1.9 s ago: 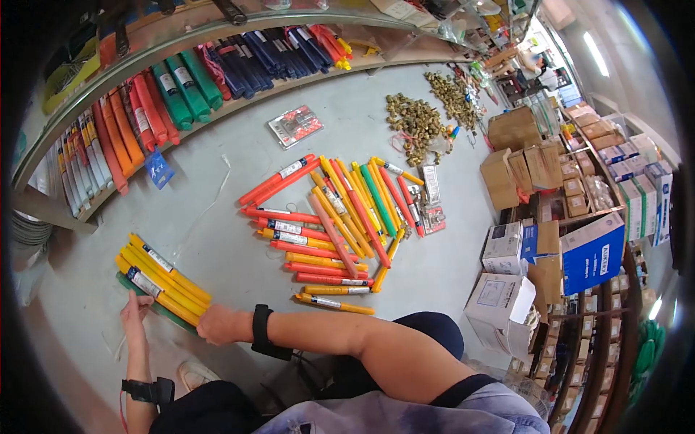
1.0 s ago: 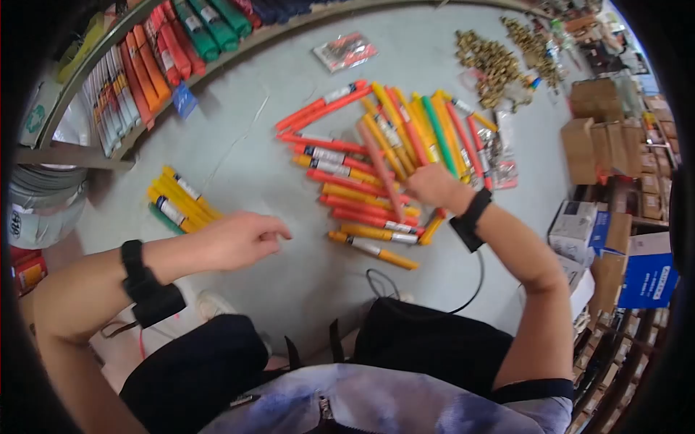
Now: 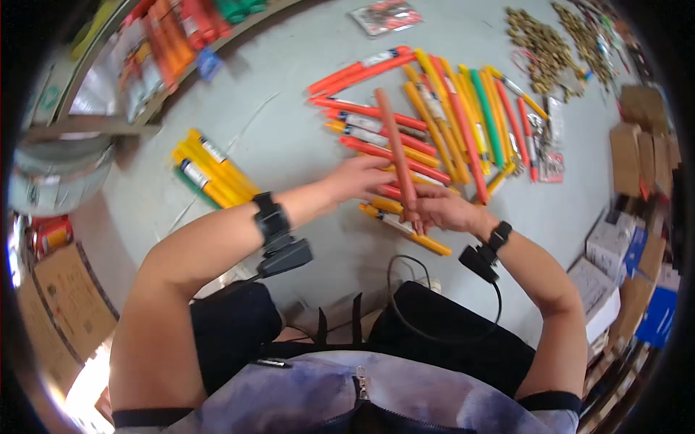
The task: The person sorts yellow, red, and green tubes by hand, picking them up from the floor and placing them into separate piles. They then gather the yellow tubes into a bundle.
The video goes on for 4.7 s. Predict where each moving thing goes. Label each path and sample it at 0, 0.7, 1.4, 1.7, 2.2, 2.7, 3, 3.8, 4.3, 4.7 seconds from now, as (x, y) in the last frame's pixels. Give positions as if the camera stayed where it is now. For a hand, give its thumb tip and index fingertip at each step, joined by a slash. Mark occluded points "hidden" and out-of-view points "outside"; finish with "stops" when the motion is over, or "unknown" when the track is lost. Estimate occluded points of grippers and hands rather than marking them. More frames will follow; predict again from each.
pale salmon tube: (397, 157) (443, 125) (436, 134) stops
yellow labelled tube: (495, 183) (495, 183) (495, 183) (495, 183) (495, 183) (507, 199) (505, 168) (405, 146) stops
left hand: (394, 176)/(392, 177) (375, 208)/(378, 203) (381, 174)/(381, 190) (392, 175)/(392, 185) (396, 216)/(395, 220) (420, 196)/(422, 195) (447, 173)/(454, 165) (401, 131)/(419, 125) (409, 144)/(427, 131) (407, 148)/(422, 133)
right hand: (414, 203)/(410, 209) (454, 183)/(454, 182) (520, 177)/(527, 179) (515, 188)/(522, 188) (486, 212)/(492, 216) (487, 211)/(483, 215) (478, 197)/(473, 197) (410, 207)/(416, 190) (406, 216)/(422, 198) (402, 216)/(419, 198)

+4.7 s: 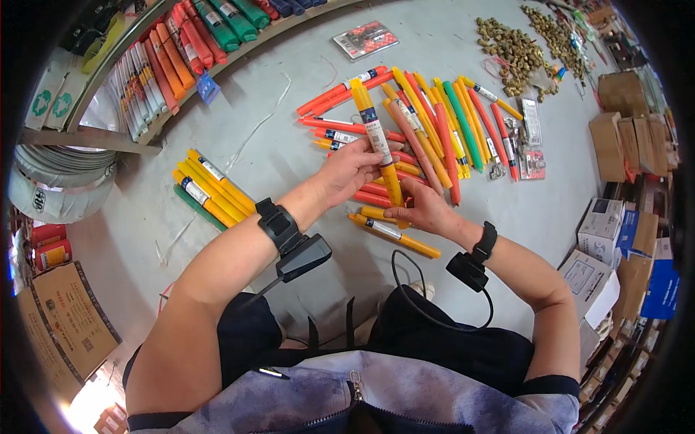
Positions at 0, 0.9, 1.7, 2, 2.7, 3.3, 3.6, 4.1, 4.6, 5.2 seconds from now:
yellow labelled tube: (381, 151) (378, 154) (375, 154) (375, 154) (370, 160) (256, 149) (264, 160) (237, 172) stops
left hand: (385, 153)/(397, 139) (380, 152)/(391, 139) (378, 152)/(387, 135) (378, 153)/(387, 135) (381, 160)/(385, 148) (208, 226)/(211, 204) (214, 230)/(218, 202) (215, 233)/(219, 202) stops
right hand: (387, 216)/(402, 199) (395, 206)/(402, 198) (393, 214)/(400, 204) (392, 219)/(403, 209) (381, 200)/(380, 187) (278, 174)/(287, 163) (286, 178)/(295, 168) (249, 205)/(255, 196) stops

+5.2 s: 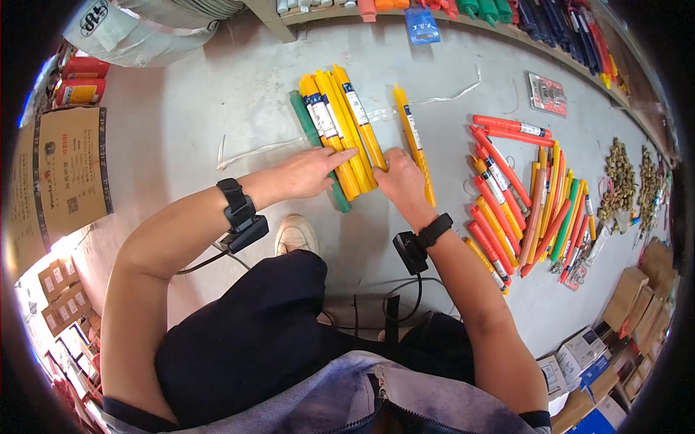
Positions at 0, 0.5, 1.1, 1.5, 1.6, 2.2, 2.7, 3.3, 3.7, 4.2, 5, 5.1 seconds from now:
yellow labelled tube: (416, 144) (412, 140) (388, 117) (375, 116) stops
red tube: (546, 237) (546, 237) (546, 237) (546, 237) (546, 237) (546, 237) (544, 231) (482, 257) stops
yellow labelled two-piece tube: (561, 224) (561, 224) (561, 224) (561, 224) (561, 224) (561, 224) (561, 224) (561, 224) (566, 226) (557, 197) (542, 236) (541, 236)
left hand: (331, 184)/(356, 151) (367, 169)/(383, 153) (360, 177)/(376, 155) (370, 174)/(390, 144) (374, 174)/(394, 144) (502, 194)/(498, 183) (523, 249)/(520, 242) (523, 233)/(517, 230) (531, 234)/(526, 231) (573, 223)/(575, 215) (563, 178)/(558, 162) (562, 197)/(561, 195)
right hand: (381, 169)/(391, 160) (426, 181)/(438, 168) (398, 167)/(408, 158) (393, 165)/(397, 158) (399, 170)/(401, 165) (562, 262)/(560, 265) (528, 278)/(533, 274) (543, 259)/(544, 259) (556, 260)/(551, 260) (541, 261)/(544, 250) (535, 263)/(533, 261) (534, 263)/(531, 264)

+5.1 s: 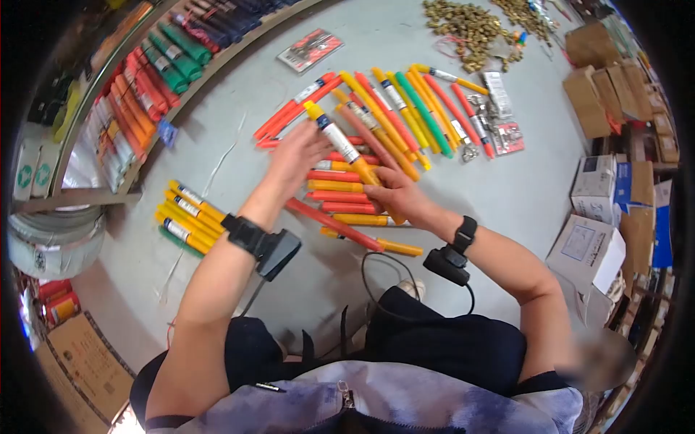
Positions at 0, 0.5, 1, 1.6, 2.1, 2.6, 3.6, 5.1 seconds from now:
yellow labelled two-piece tube: (356, 161) (347, 163) (348, 163) (352, 168) (361, 170) (364, 176) (353, 173) (147, 178)
left hand: (311, 122)/(324, 118) (319, 121)/(334, 120) (321, 120)/(335, 122) (329, 121)/(341, 127) (340, 129)/(350, 129) (350, 136)/(359, 133) (341, 144)/(358, 141) (100, 157)/(110, 164)
right hand: (365, 189)/(370, 191) (356, 198)/(352, 196) (356, 198)/(353, 196) (363, 203)/(351, 200) (372, 203)/(356, 204) (374, 208)/(357, 206) (357, 205)/(349, 202) (143, 219)/(151, 218)

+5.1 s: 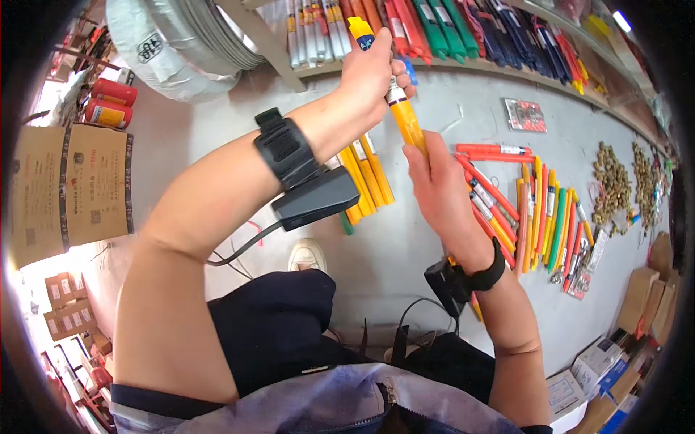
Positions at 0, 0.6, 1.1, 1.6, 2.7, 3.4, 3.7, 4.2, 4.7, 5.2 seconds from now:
yellow labelled two-piece tube: (400, 104) (423, 171) (429, 198) (430, 177) (435, 172) (466, 179) (474, 179) (451, 157) (451, 136) (446, 139)
steel chisel bit: hidden (401, 111) (352, 79) (388, 104) (422, 107) (456, 113) (463, 115) (444, 137) hidden hidden
left hand: (390, 37)/(390, 56) (360, 78)/(367, 91) (318, 32)/(323, 39) (371, 61)/(373, 67) (341, 12)/(355, 31) (387, 14)/(402, 34) (378, 13)/(389, 35) (418, 38)/(418, 60) (440, 51)/(437, 76) (442, 58)/(437, 85)
right hand: (410, 150)/(412, 156) (423, 193)/(414, 193) (427, 218)/(429, 209) (429, 198)/(430, 190) (445, 195)/(454, 181) (469, 201)/(479, 188) (473, 199)/(484, 188) (465, 204)/(475, 189) (462, 199)/(471, 187) (465, 202)/(469, 188)

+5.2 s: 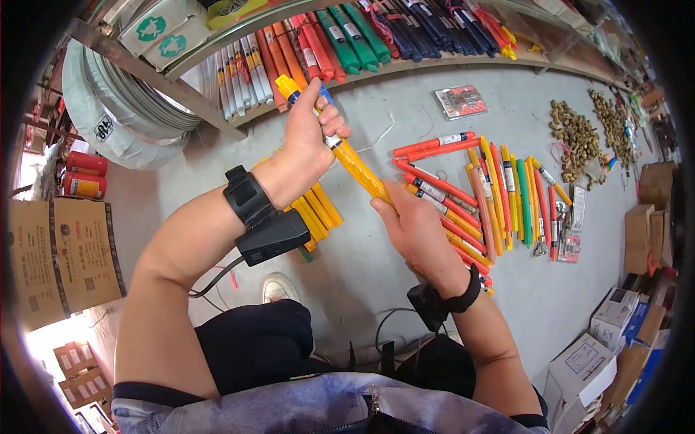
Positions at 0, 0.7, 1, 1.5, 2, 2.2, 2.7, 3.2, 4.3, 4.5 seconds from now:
yellow labelled two-piece tube: (342, 151) (341, 138) (324, 159) (304, 177) (300, 172) (305, 174) (306, 177) (308, 181) (303, 180) (303, 180)
left hand: (321, 79)/(321, 105) (270, 45)/(278, 65) (263, 75)/(271, 91) (260, 171)/(267, 174) (272, 206)/(276, 206) (275, 209)/(278, 209) (270, 211)/(272, 211) (270, 214)/(271, 217) (283, 222)/(311, 188) (294, 213)/(315, 186)
right hand: (377, 204)/(383, 189) (378, 188)/(391, 164) (354, 201)/(358, 185) (328, 203)/(327, 208) (310, 205)/(316, 194) (314, 209)/(320, 198) (323, 202)/(327, 193) (322, 204)/(328, 198) (319, 213)/(319, 193) (323, 210)/(321, 194)

